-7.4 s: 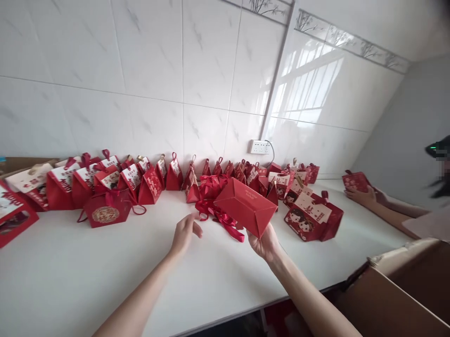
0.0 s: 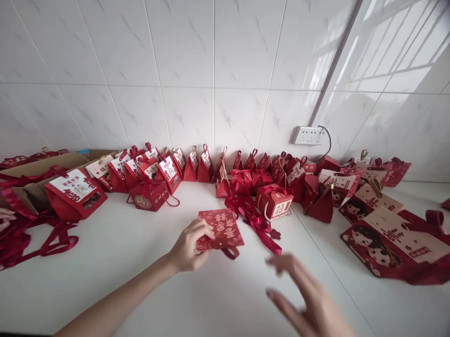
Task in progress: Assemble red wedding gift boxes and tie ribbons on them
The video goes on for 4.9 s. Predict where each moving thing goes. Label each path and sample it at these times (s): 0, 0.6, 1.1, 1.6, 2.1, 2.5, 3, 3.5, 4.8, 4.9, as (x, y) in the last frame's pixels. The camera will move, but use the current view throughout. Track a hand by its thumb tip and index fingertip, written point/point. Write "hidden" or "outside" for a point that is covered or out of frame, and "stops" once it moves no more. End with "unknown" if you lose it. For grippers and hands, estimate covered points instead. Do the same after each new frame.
red gift box with gold characters and ribbon loop: (219, 230) (245, 251) (241, 253) (241, 256) stops
left hand: (206, 243)/(209, 239) (237, 238)/(238, 234) (241, 239)/(242, 236) (240, 239)/(254, 237) (243, 244)/(255, 234) (241, 241)/(254, 232) (241, 242)/(255, 231) (241, 239)/(254, 230) (240, 236)/(253, 234) (240, 237)/(253, 235)

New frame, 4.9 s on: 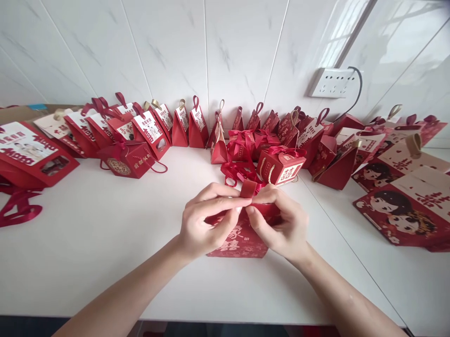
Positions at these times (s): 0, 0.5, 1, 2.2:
red gift box with gold characters and ribbon loop: (239, 231) (236, 223) (263, 184) (241, 178)
left hand: (236, 204)/(255, 201) (230, 200)/(230, 172) (237, 204)/(224, 170) (219, 180)/(215, 167)
right hand: (249, 209)/(249, 210) (252, 209)/(252, 190) (277, 181)/(279, 171) (271, 172)/(267, 187)

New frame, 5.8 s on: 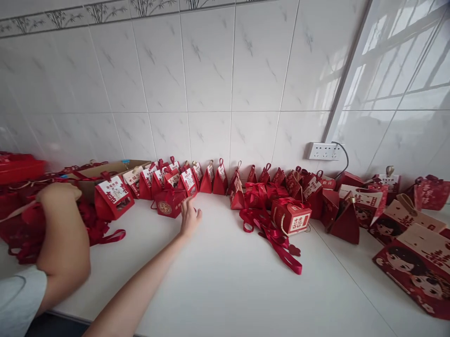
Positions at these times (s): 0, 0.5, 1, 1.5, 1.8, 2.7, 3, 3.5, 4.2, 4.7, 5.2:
red window gift box with white illustrated flap: (188, 183) (189, 183) (261, 228) (262, 236) (266, 240) (259, 246) stops
left hand: (199, 209)/(199, 196) (192, 179)/(191, 177) (245, 216)/(243, 196) (251, 212)/(250, 218) (254, 221)/(247, 219) (255, 227)/(262, 217) stops

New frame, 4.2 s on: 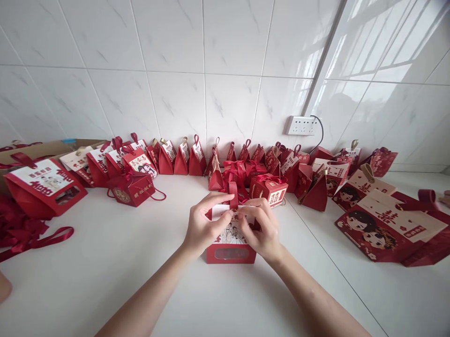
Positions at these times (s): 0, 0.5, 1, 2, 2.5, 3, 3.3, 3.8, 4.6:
red window gift box with white illustrated flap: (231, 237) (231, 236) (231, 235) (233, 237) (233, 235) (232, 240) (234, 235) (253, 204) (238, 210)
left hand: (231, 209)/(236, 197) (233, 208)/(236, 196) (231, 209)/(236, 197) (231, 207)/(235, 197) (231, 207)/(221, 184) (232, 208)/(227, 195) (230, 206)/(222, 193) (247, 226)/(224, 190) (210, 190)/(220, 193)
right hand: (243, 213)/(239, 212) (242, 210)/(239, 204) (242, 209)/(240, 205) (241, 208)/(241, 209) (242, 210)/(250, 195) (238, 207)/(245, 204) (244, 212)/(246, 203) (279, 190)/(272, 188) (265, 191)/(261, 198)

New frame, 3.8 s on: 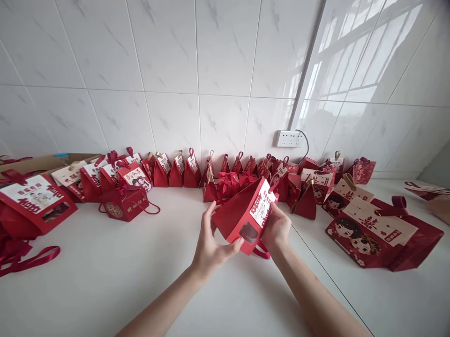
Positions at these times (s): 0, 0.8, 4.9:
red window gift box with white illustrated flap: (246, 215) (232, 221) hidden
left hand: (240, 237)/(218, 203) (204, 203)/(214, 205) (238, 252)/(243, 249)
right hand: (270, 201)/(264, 199) (257, 202)/(254, 209) (261, 284)/(266, 290)

